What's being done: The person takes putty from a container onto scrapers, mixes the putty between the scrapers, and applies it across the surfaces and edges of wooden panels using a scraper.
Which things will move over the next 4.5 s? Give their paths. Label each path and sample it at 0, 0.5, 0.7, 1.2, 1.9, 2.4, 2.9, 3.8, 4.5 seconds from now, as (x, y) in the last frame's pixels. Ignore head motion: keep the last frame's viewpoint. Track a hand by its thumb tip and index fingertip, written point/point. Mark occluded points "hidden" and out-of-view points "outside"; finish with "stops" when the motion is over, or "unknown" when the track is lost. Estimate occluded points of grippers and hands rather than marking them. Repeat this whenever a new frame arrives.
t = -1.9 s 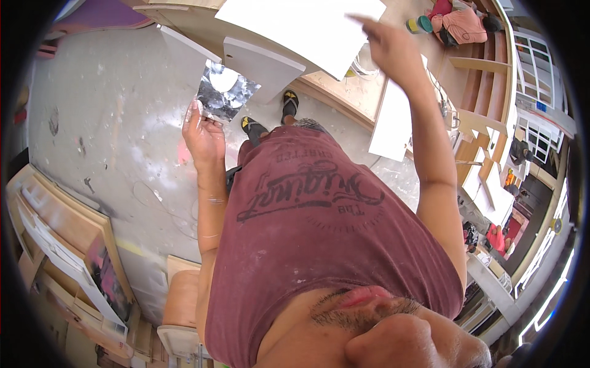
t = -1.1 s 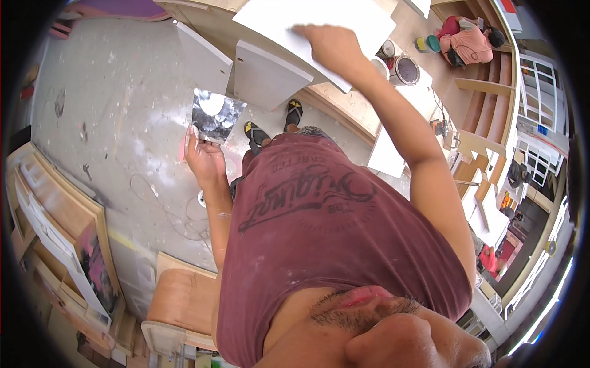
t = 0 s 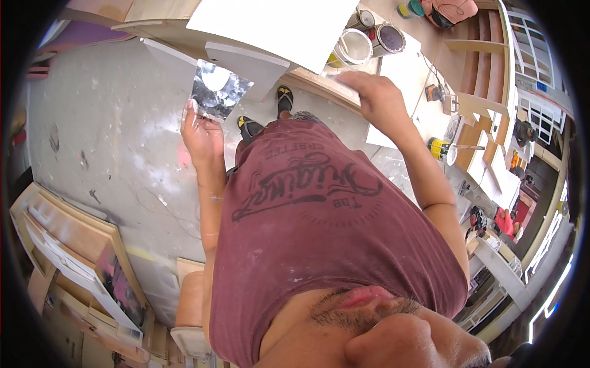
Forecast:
metal scraper loaded with white putty: (218, 90) (286, 45) (264, 51) (247, 64) (228, 70) (212, 69) (224, 67) (172, 45) (184, 116)
gray smudged metal scraper: hidden (330, 56) (326, 63) (371, 17) (357, 7) (346, 14) (354, 9) outside hidden
white square wooden panel: (275, 26) (275, 26) (275, 26) (275, 26) (275, 26) (275, 26) outside outside outside
left hand: (187, 103)/(194, 96) (254, 50)/(253, 42) (232, 54)/(235, 45) (224, 60)/(236, 50) (211, 66)/(220, 57) (195, 67)/(205, 58) (203, 68)/(214, 53) (159, 51)/(166, 36) (174, 120)/(169, 104)
right hand: (364, 90)/(341, 77) (329, 51)/(321, 38) (329, 60)/(319, 49) (375, 10)/(371, 13) outside outside/(340, 3) outside outside outside

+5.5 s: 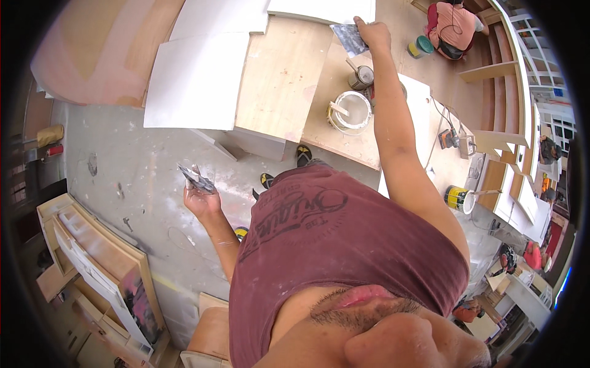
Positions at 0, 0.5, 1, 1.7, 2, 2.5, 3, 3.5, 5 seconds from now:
metal scraper loaded with white putty: (197, 179) (207, 181) (211, 186) (226, 164) (257, 124) (240, 128) (192, 148) (154, 256) (163, 233)
gray smudged metal scraper: (349, 39) (343, 53) (362, 48) outside (458, 4) (414, 31) outside (280, 42) (261, 5)
white square wooden panel: (321, 8) (322, 9) outside outside (299, 43) (251, 76) (213, 102) (149, 209) (168, 183)
white painted wooden panel: (221, 16) (221, 16) (221, 16) (221, 16) (221, 16) (221, 16) (221, 16) (221, 16) outside
left hand: (187, 181)/(188, 169) (195, 183)/(196, 171) (199, 190)/(199, 175) (201, 162)/(206, 151) (221, 111)/(230, 102) (208, 121)/(214, 113) (161, 163)/(162, 156) (146, 274)/(138, 260) (151, 250)/(149, 239)
right hand: (356, 19)/(366, 30) (340, 25)/(361, 17) (336, 26)/(347, 14) outside outside outside outside (267, 28)/(260, 40) outside

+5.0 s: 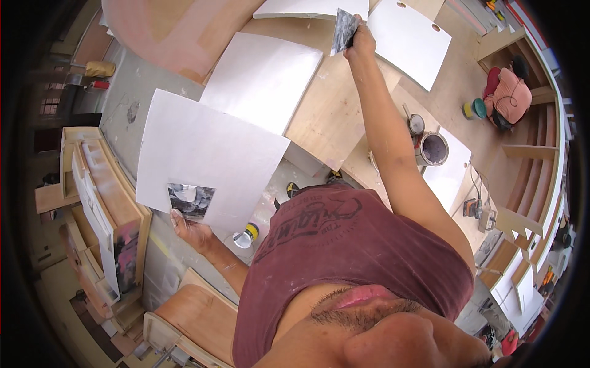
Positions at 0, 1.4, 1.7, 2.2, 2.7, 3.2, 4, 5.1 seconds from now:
metal scraper loaded with white putty: (190, 201) (189, 205) (194, 203) (185, 215) (180, 209) (177, 204) (174, 199) (270, 135)
gray smudged metal scraper: (345, 31) outside outside (346, 157) (274, 152) (270, 132) (288, 85) (395, 163)
white square wooden panel: (263, 81) (263, 81) (263, 81) (263, 81) (263, 81) (280, 89) (310, 58) hidden
white square wooden panel: (210, 158) (207, 165) (210, 164) (197, 179) (193, 177) (191, 174) (187, 171) (302, 133)
white painted wooden panel: (304, 7) outside outside (367, 3) hidden hidden hidden hidden
left hand: (172, 211)/(174, 201) (171, 213)/(172, 201) (175, 212)/(176, 201) (175, 222)/(172, 209) (171, 215)/(170, 202) (169, 209)/(168, 197) (166, 205)/(165, 191) (247, 133)/(253, 125)
right hand: (357, 16)/(352, 17) outside outside (307, 140)/(301, 143) (263, 125)/(274, 114) (267, 102)/(272, 101) (294, 62)/(305, 65) (396, 127)/(386, 125)

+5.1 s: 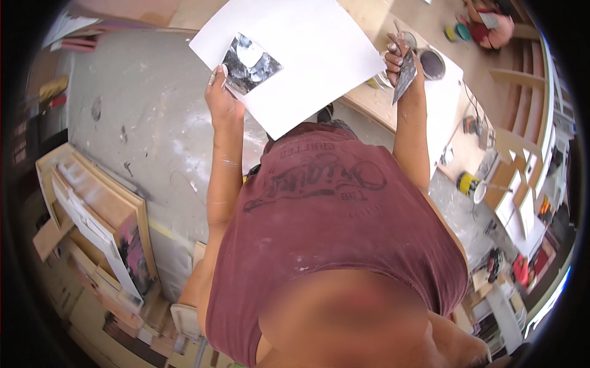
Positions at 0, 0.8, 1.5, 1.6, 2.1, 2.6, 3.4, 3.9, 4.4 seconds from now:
metal scraper loaded with white putty: (249, 63) (270, 54) (262, 53) (265, 55) hidden hidden hidden (225, 50) (271, 75)
gray smudged metal scraper: (405, 76) (410, 64) (401, 55) (397, 56) (317, 62) (327, 56) (328, 102) (416, 109) (399, 77)
white square wooden panel: (288, 55) (322, 62) (319, 60) (322, 60) (320, 65) (320, 67) (324, 60) (321, 49) (321, 49)
left hand: (221, 67)/(226, 58) (242, 63)/(248, 53) (234, 52)/(238, 45) (239, 54)/(243, 48) (247, 3)/outside (255, 2)/outside (242, 4)/outside (209, 49)/(222, 40) (252, 63)/(265, 56)
right hand: (401, 36)/(387, 36) (413, 53)/(416, 46) (400, 45)/(404, 42) (394, 49)/(401, 44) (315, 57)/(309, 41) (327, 60)/(318, 41) (328, 99)/(335, 83) (419, 110)/(425, 112) (397, 82)/(406, 76)

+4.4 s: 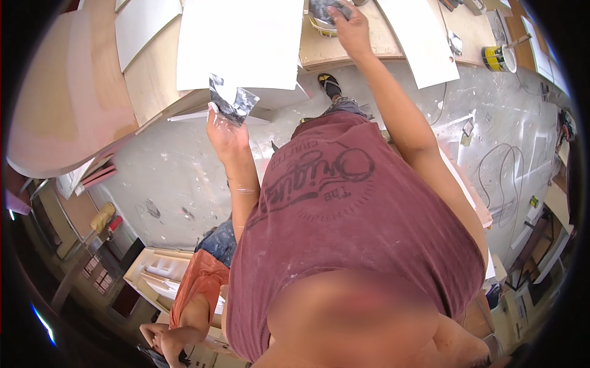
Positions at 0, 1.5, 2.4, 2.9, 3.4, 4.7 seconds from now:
metal scraper loaded with white putty: (231, 99) (239, 44) (241, 45) (242, 46) (243, 45) (214, 145)
gray smudged metal scraper: (327, 9) (307, 22) (306, 77) (285, 115) (288, 79) outside
left hand: (209, 104)/(215, 91) (217, 42)/(227, 28) (214, 43)/(223, 30) (216, 40)/(227, 27) (218, 37)/(229, 25) (201, 156)/(203, 145)
right hand: (328, 15)/(333, 3) (296, 27)/(310, 4) (309, 86)/(310, 76) (278, 130)/(285, 99) (280, 91)/(297, 67) outside

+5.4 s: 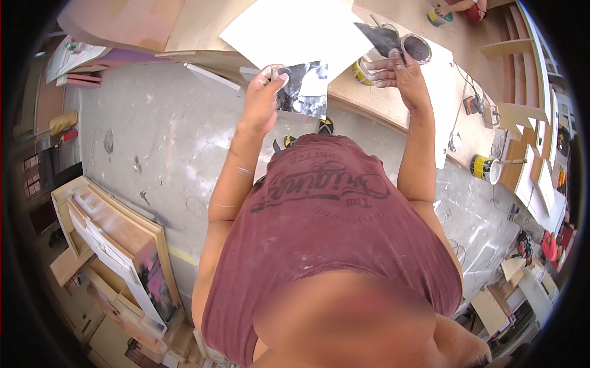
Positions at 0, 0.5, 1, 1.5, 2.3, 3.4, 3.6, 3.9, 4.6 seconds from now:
metal scraper loaded with white putty: (302, 88) (326, 79) (323, 84) (322, 78) (295, 107) (204, 116) (204, 114) (204, 114) (203, 134)
gray smudged metal scraper: (381, 40) (363, 51) (358, 61) (391, 43) (411, 97) (395, 47) (391, 51) (303, 105) (296, 19)
left hand: (282, 71)/(286, 67) (314, 59)/(311, 52) (312, 63)/(307, 53) (304, 54)/(302, 48) (262, 94)/(267, 86) (184, 115)/(192, 108) (184, 112)/(191, 105) (184, 112)/(192, 105) (184, 137)/(190, 129)
right hand: (388, 51)/(379, 46) (375, 54)/(368, 45) (365, 62)/(359, 47) (400, 34)/(402, 30) (417, 96)/(413, 78) (391, 33)/(391, 31) (390, 45)/(392, 42) (297, 99)/(307, 79) (290, 9)/(294, 5)

